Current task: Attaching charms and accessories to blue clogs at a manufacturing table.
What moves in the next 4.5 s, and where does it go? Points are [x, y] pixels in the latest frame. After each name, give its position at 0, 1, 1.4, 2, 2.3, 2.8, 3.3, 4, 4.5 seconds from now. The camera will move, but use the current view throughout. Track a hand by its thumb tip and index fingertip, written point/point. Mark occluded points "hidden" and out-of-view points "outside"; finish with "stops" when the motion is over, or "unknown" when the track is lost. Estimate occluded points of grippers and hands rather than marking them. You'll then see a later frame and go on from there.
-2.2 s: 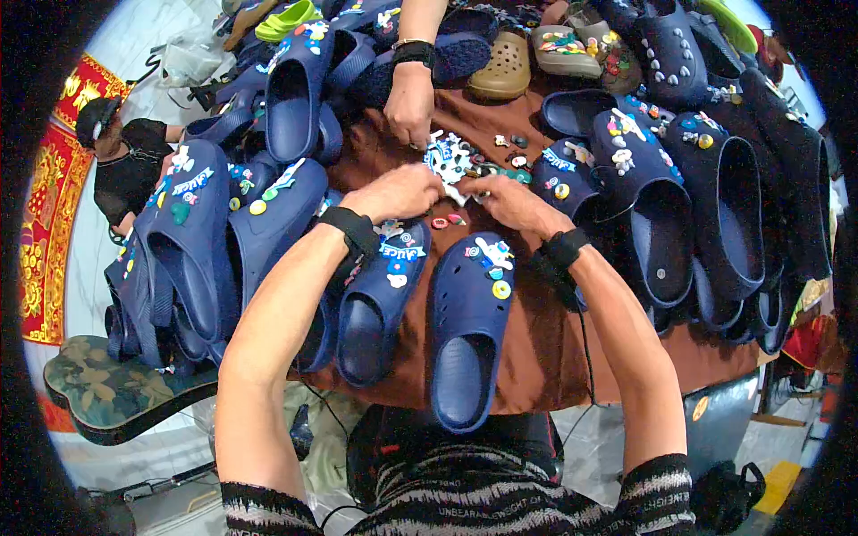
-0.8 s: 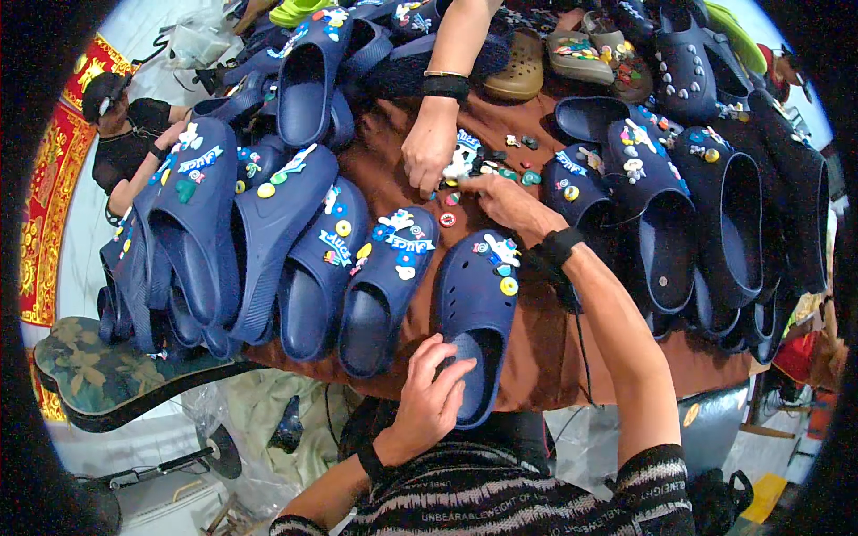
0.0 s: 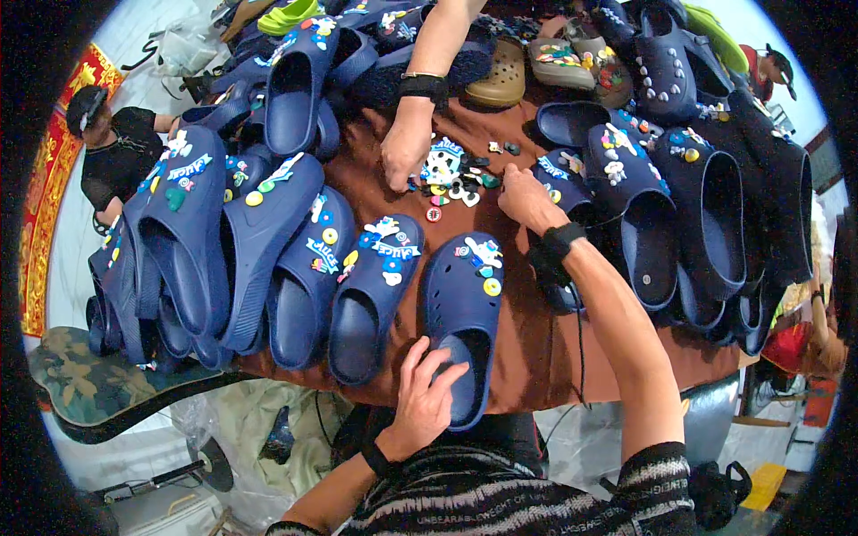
green charm: [491, 181] [459, 194] hidden hidden hidden hidden hidden hidden hidden
left hand: [443, 386]/[463, 368] [427, 373]/[445, 351] [434, 337]/[444, 296] [435, 342]/[447, 298] [436, 342]/[448, 298] [437, 340]/[446, 298] [435, 342]/[446, 298] [444, 340]/[452, 299] [445, 342]/[451, 298]
right hand: [504, 190]/[505, 184] [496, 191]/[488, 186] [496, 249]/[505, 256] [483, 254]/[518, 264] [466, 239]/[491, 232] [470, 243]/[474, 232] [469, 243]/[470, 237] [478, 244]/[487, 229] [480, 247]/[480, 230]

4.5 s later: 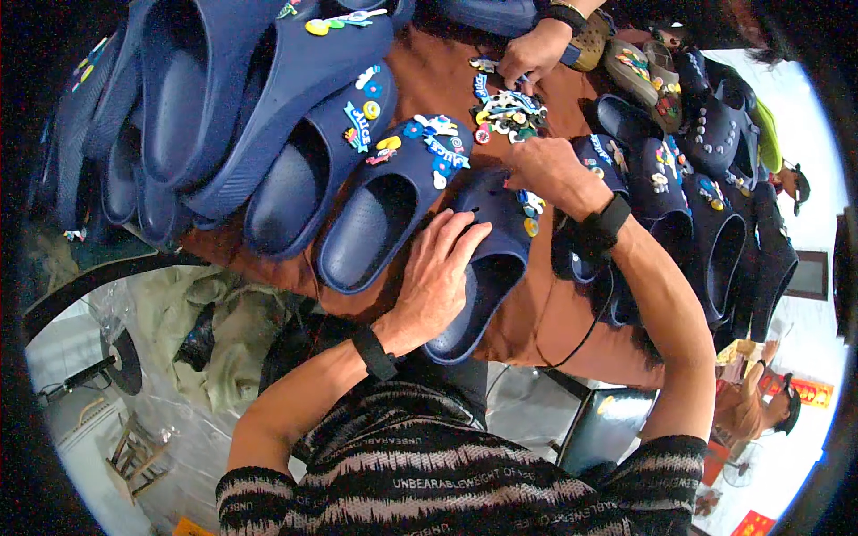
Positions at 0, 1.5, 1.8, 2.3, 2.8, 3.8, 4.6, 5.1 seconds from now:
green charm: hidden [495, 168] [487, 186] [485, 186] [461, 176] hidden hidden [487, 188]
left hand: [452, 270]/[482, 226] [444, 267]/[475, 226] [446, 267]/[477, 225] [444, 265]/[473, 224] [447, 265]/[476, 224] [450, 273]/[483, 232] [499, 250]/[490, 218] [497, 248]/[489, 221]
right hand: [510, 187]/[516, 171] [509, 172]/[509, 155] [502, 202]/[500, 197] [512, 213]/[500, 203] [517, 197]/[497, 187] [465, 169]/[473, 161] [498, 199]/[495, 187] [498, 199]/[491, 190]

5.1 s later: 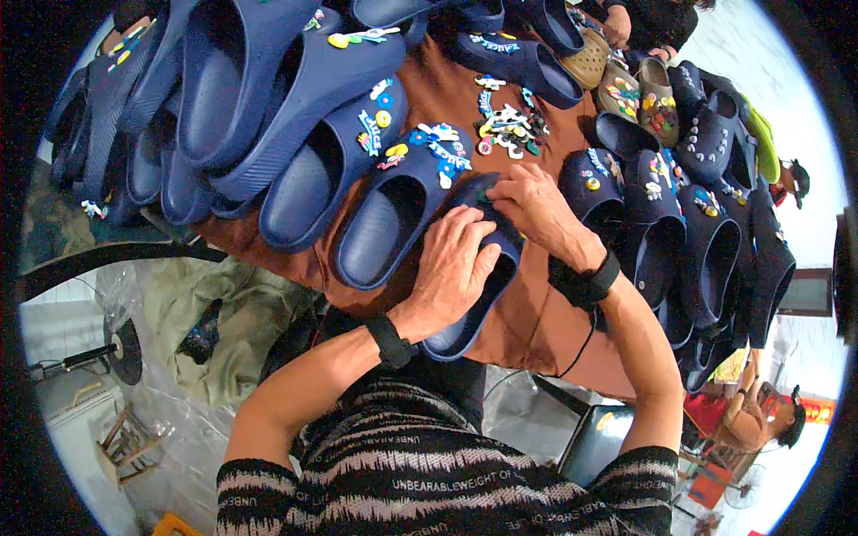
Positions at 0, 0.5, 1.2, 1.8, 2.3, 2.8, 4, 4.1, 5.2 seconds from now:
right hand: [500, 207]/[493, 198] [485, 202]/[491, 191] [504, 188]/[504, 176] [493, 203]/[492, 190] [508, 206]/[498, 199] [501, 209]/[488, 196] [513, 205]/[499, 197] [513, 205]/[500, 198] [530, 136]/[522, 138]

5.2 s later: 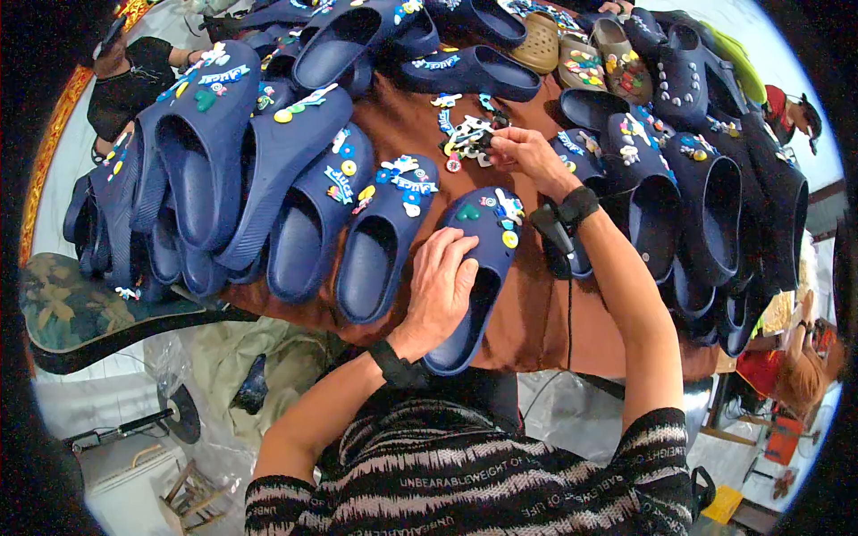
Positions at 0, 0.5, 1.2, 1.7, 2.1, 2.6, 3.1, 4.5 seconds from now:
small white charm: [488, 139] [517, 226] [507, 250] [506, 250] [503, 250] [503, 250] [508, 251] [513, 256]
right hand: [493, 139]/[487, 143] [523, 233]/[520, 228] [517, 266]/[513, 257] [514, 259]/[515, 250] [510, 261]/[514, 255] [513, 268]/[508, 254] [518, 258]/[511, 245] [485, 109]/[492, 106]

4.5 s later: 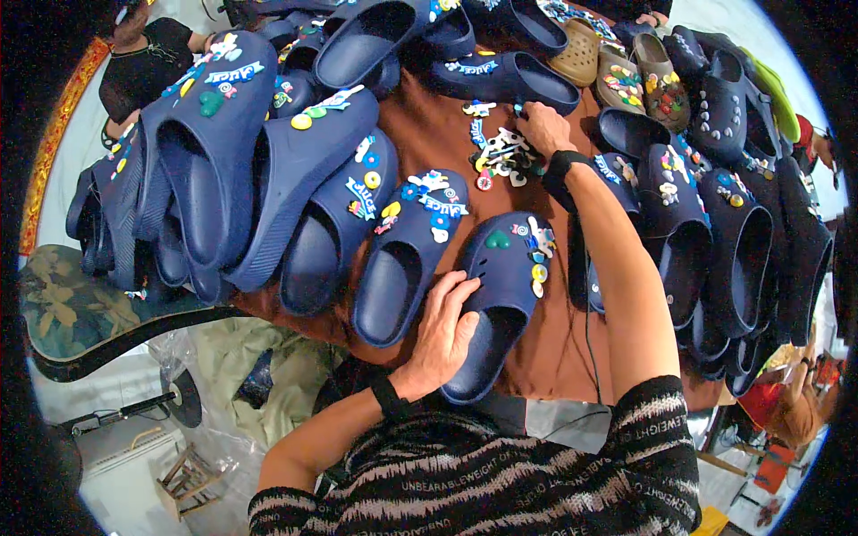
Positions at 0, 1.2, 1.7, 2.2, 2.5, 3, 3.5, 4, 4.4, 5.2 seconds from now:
blue Alice banner charm: [477, 133] [487, 260] stops
round red and white charm: [484, 182] [484, 182] [484, 182] [484, 182] [484, 182] [484, 182] [484, 182] [489, 205] [495, 229] [478, 270]
right hand: [519, 120]/[526, 117] [500, 251]/[495, 246] [508, 258]/[496, 254] [510, 268]/[497, 261] [512, 263]/[488, 254] [518, 264]/[493, 264] [506, 191]/[486, 177] [507, 184]/[493, 175] [494, 221]/[500, 222] [481, 268]/[489, 257]

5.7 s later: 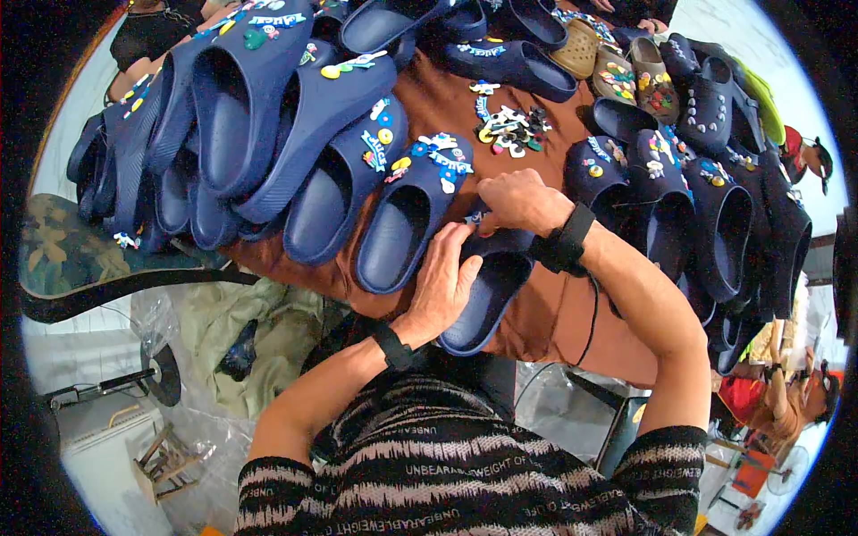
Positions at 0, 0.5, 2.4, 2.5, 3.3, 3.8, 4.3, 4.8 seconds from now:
small dark charm: hidden [533, 146] [538, 151] [536, 153] [474, 230] hidden hidden hidden
right hand: [485, 228]/[491, 204] [535, 155]/[540, 151] [545, 151]/[533, 153] [544, 153]/[534, 154] [496, 240]/[483, 232] [501, 260]/[483, 237] [497, 253]/[478, 235] [507, 282]/[547, 224]

